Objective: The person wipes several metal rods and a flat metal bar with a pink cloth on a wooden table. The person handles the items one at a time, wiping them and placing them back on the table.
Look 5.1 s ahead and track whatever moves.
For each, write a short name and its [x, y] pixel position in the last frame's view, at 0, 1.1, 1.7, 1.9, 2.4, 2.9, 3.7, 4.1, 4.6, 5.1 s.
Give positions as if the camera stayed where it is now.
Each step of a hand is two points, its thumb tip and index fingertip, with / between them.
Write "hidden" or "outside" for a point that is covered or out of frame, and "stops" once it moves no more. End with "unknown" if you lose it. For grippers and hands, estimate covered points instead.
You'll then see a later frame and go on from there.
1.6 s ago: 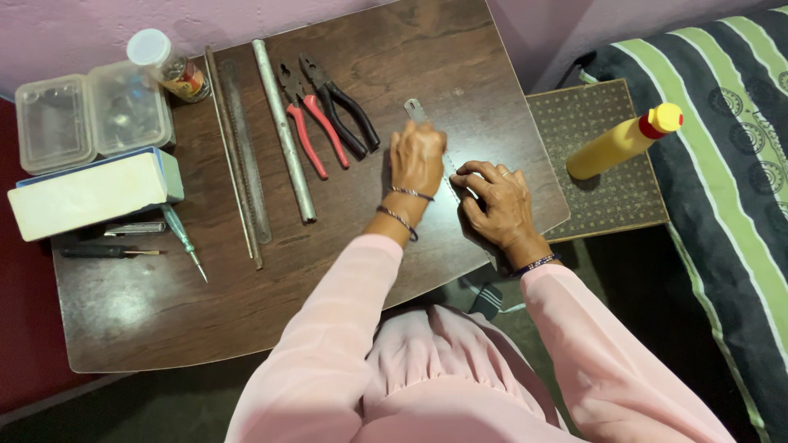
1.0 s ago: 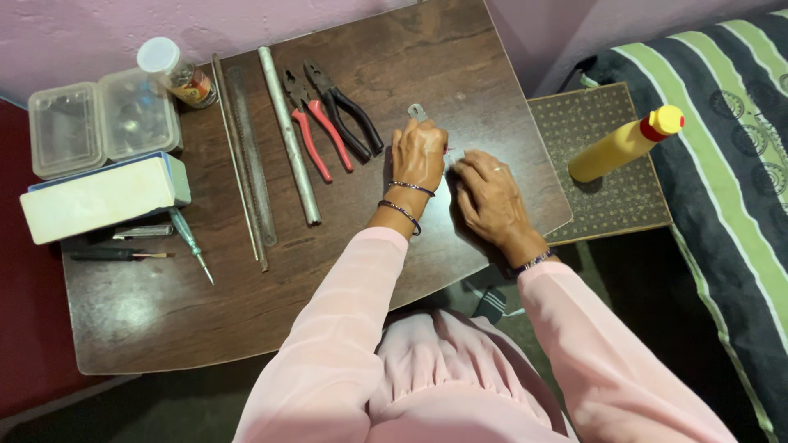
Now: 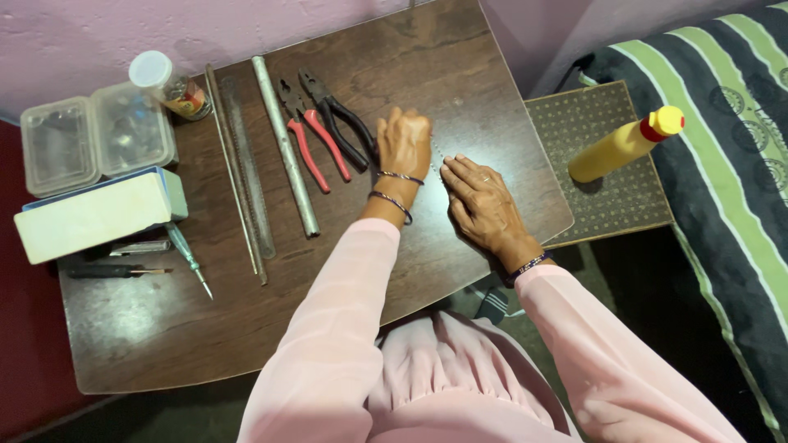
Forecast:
flat metal hacksaw blade: [451, 185] [451, 187] [453, 198] [452, 198] [446, 186] [447, 176] [344, 143] [225, 136] [214, 151] [240, 129]
pink cloth: hidden hidden hidden hidden hidden [428, 152] [275, 88] [97, 77] [116, 87] [156, 70]
left hand: [425, 130]/[426, 137] [424, 133]/[423, 138] [427, 149]/[427, 153] [426, 153]/[427, 147] [426, 164]/[429, 158] [428, 169]/[433, 156] [278, 61]/[270, 47] [118, 61]/[40, 2] [92, 34]/[103, 40] [146, 20]/[145, 28]
right hand: [453, 194]/[444, 167] [450, 200]/[446, 168] [451, 199]/[444, 169] [450, 199]/[444, 169] [449, 188]/[438, 170] [442, 180]/[457, 150] [324, 125]/[321, 106] [206, 115]/[202, 102] [191, 132]/[191, 115] [220, 109]/[225, 105]

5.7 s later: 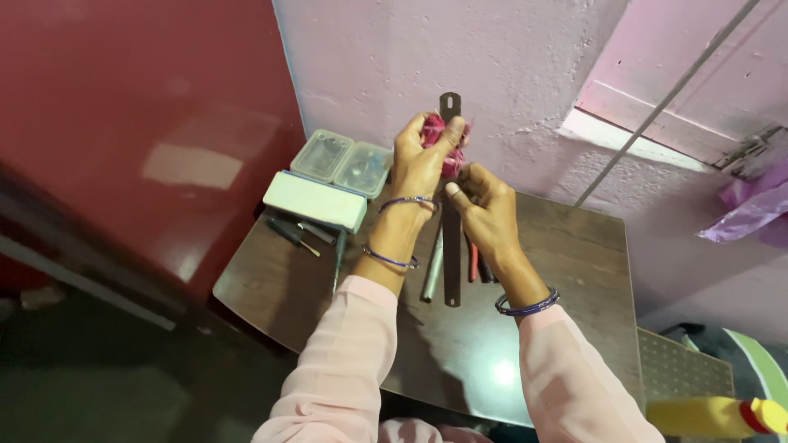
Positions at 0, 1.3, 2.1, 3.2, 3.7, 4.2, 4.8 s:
flat metal hacksaw blade: [452, 201] [564, 184] [552, 144] [583, 188] [578, 218] [549, 233] [518, 166]
pink cloth: [442, 141] [548, 176] [562, 118] [590, 166] [571, 199] [525, 230] [478, 190]
left hand: [459, 121]/[454, 127] [565, 189]/[570, 173] [578, 142]/[584, 126] [620, 207]/[608, 177] [596, 233]/[586, 210] [552, 258]/[540, 231] [499, 210]/[492, 188]
right hand: [449, 187]/[450, 182] [587, 169]/[586, 170] [617, 111]/[619, 107] [697, 143]/[692, 144] [722, 157]/[712, 162] [681, 173]/[670, 179] [519, 162]/[521, 166]

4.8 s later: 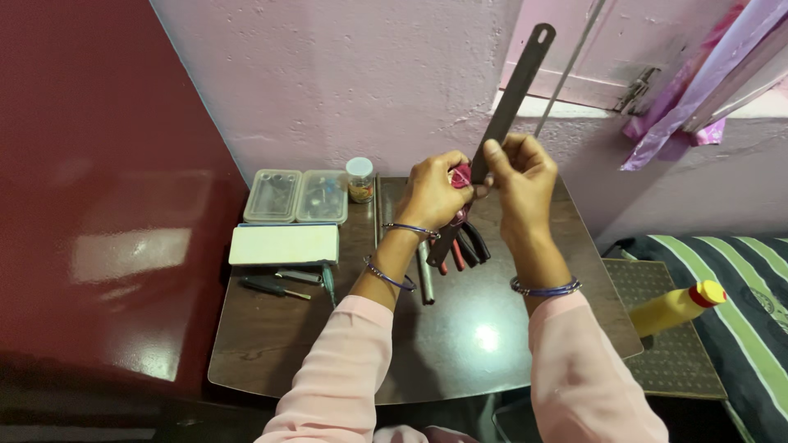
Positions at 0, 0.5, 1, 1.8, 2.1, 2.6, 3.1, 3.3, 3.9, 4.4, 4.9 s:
flat metal hacksaw blade: [489, 148] [453, 134] [446, 136] [423, 230] [409, 248] [406, 245] [403, 240] stops
pink cloth: [459, 178] [421, 182] [407, 204] [391, 257] [393, 258] [395, 259] hidden hidden hidden hidden hidden
left hand: [483, 190]/[470, 173] [445, 193]/[428, 179] [425, 214]/[410, 200] [390, 266]/[392, 253] [387, 266]/[391, 261] [387, 262]/[396, 258] [389, 259]/[394, 256] [386, 264]/[392, 257] [357, 284]/[364, 268] [355, 285]/[363, 270] [350, 291]/[359, 279]
right hand: [490, 144]/[492, 147] [439, 154]/[442, 156] [422, 173]/[427, 172] [418, 240]/[425, 236] [405, 256]/[415, 251] [406, 257]/[408, 247] [403, 256]/[400, 245] [401, 258]/[394, 245] [374, 277]/[364, 258] [372, 279]/[359, 260] [372, 290]/[359, 274]

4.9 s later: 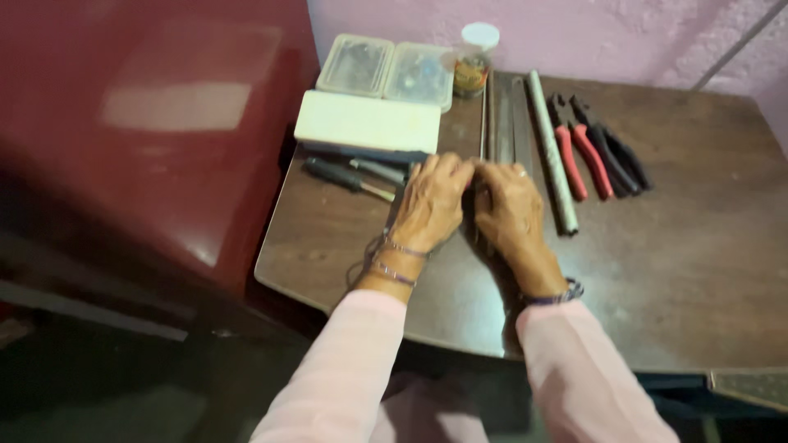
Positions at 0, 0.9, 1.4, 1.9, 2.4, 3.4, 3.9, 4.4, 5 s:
pink cloth: hidden [342, 144] [325, 131] [371, 144] [415, 156] [377, 126] [437, 152] [431, 145] [428, 146]
black-handled screwdriver: [348, 180] [348, 180] [384, 167] [423, 145] [440, 147] [462, 132] [448, 140] [446, 138] [441, 135]
left hand: [456, 186]/[474, 170] [348, 142]/[334, 127] [326, 138]/[317, 115] [414, 157]/[423, 133] [435, 153]/[415, 147] [373, 112]/[362, 105] [441, 166]/[439, 122] [433, 158]/[429, 131] [432, 159]/[424, 134]
right hand: [486, 190]/[474, 163] [394, 190]/[395, 185] [414, 171]/[413, 168] [463, 126]/[465, 138] [447, 128]/[433, 143] [487, 113]/[474, 122] [462, 122]/[457, 129] [453, 131]/[447, 129] [442, 135]/[441, 129]

